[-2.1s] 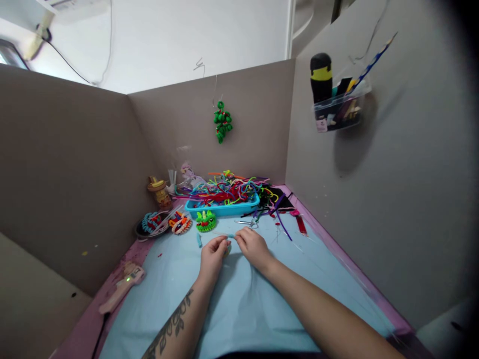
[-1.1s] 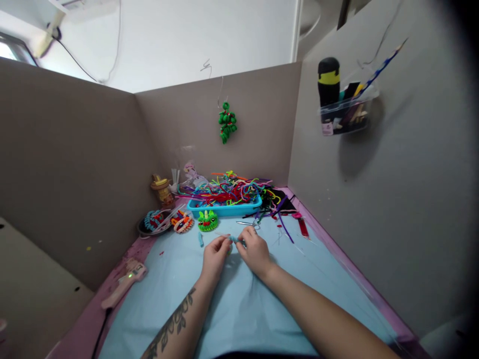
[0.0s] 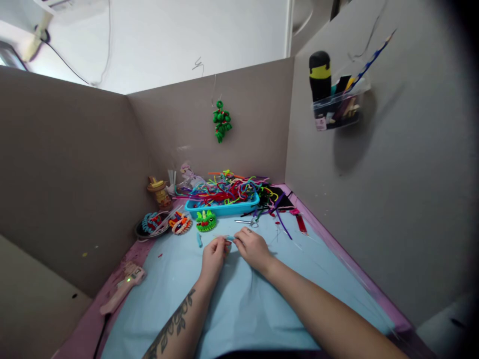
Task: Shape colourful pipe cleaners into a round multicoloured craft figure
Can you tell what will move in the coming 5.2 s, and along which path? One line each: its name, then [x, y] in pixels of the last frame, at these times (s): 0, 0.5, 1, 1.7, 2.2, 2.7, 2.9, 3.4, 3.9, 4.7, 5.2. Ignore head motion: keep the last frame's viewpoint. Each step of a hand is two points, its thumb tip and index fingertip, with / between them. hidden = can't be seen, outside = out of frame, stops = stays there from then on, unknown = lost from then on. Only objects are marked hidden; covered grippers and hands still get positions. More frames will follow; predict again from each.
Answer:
light blue twisted pipe cleaner: [231, 239] [229, 240] [230, 239] [228, 240] [226, 238] [225, 239] [225, 238] [223, 240] [217, 237] [216, 239] [215, 234]
left hand: [224, 237]/[230, 246] [223, 237]/[228, 248] [221, 237]/[224, 244] [219, 236]/[221, 242] [215, 236]/[217, 244] [213, 235]/[215, 248] [213, 234]/[217, 243] [218, 236]/[222, 234] [211, 234]/[213, 232] [208, 233]/[207, 232] [186, 230]/[186, 230]
right hand: [236, 240]/[234, 241] [235, 242]/[235, 243] [234, 243]/[233, 237] [237, 242]/[237, 243] [236, 241]/[234, 241] [234, 242]/[234, 245] [235, 240]/[233, 241] [234, 243]/[231, 246] [233, 244]/[231, 246] [230, 247]/[229, 250] [243, 236]/[242, 240]

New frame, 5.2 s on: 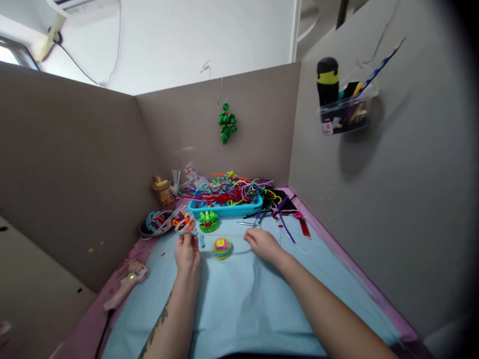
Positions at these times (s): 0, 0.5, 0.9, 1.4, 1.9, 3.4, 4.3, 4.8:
light blue twisted pipe cleaner: [219, 234] [229, 240] [236, 238] [238, 244] [237, 244] [238, 238] [237, 241] [238, 242]
round multicoloured pipe cleaner figure: [222, 248] [222, 248] [222, 248] [222, 248] [222, 249] [224, 242] [223, 240] [225, 239]
left hand: [190, 229]/[190, 229] [230, 244]/[227, 238] [231, 244]/[227, 234] [218, 236]/[218, 232] [229, 257]/[220, 236] [220, 241]/[217, 236] [229, 245]/[214, 227] [229, 245]/[216, 227]
right hand: [246, 237]/[245, 241] [238, 241]/[236, 234] [239, 241]/[239, 236] [239, 245]/[236, 242] [236, 246]/[233, 243] [236, 239]/[237, 237] [235, 243]/[233, 242] [236, 243]/[234, 244]

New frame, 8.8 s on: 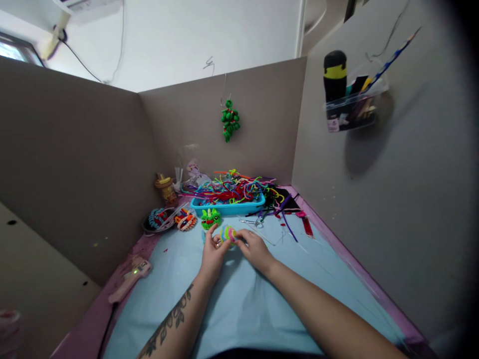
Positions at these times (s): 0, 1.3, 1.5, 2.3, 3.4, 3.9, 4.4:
round multicoloured pipe cleaner figure: [228, 236] [228, 237] [228, 236] [229, 239] [232, 248] [232, 249] [231, 245]

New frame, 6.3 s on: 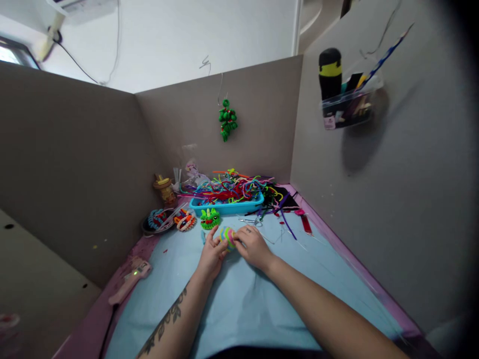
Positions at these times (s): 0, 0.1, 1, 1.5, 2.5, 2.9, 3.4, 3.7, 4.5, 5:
round multicoloured pipe cleaner figure: [228, 238] [228, 238] [228, 238] [226, 236] [225, 237] [225, 236] [227, 237] [226, 235] [233, 234] [239, 237]
left hand: [228, 240]/[219, 226] [227, 239]/[219, 226] [227, 240]/[218, 225] [227, 239]/[213, 224] [223, 237]/[214, 227] [222, 238]/[216, 227] [222, 238]/[217, 227] [221, 237]/[217, 227] [228, 240]/[227, 231] [228, 238]/[228, 240]
right hand: [236, 241]/[234, 241] [236, 241]/[234, 240] [238, 240]/[232, 237] [238, 239]/[234, 232] [241, 236]/[237, 238] [238, 237]/[239, 237] [239, 240]/[238, 235] [240, 240]/[240, 235] [245, 233]/[247, 228] [249, 230]/[249, 225]

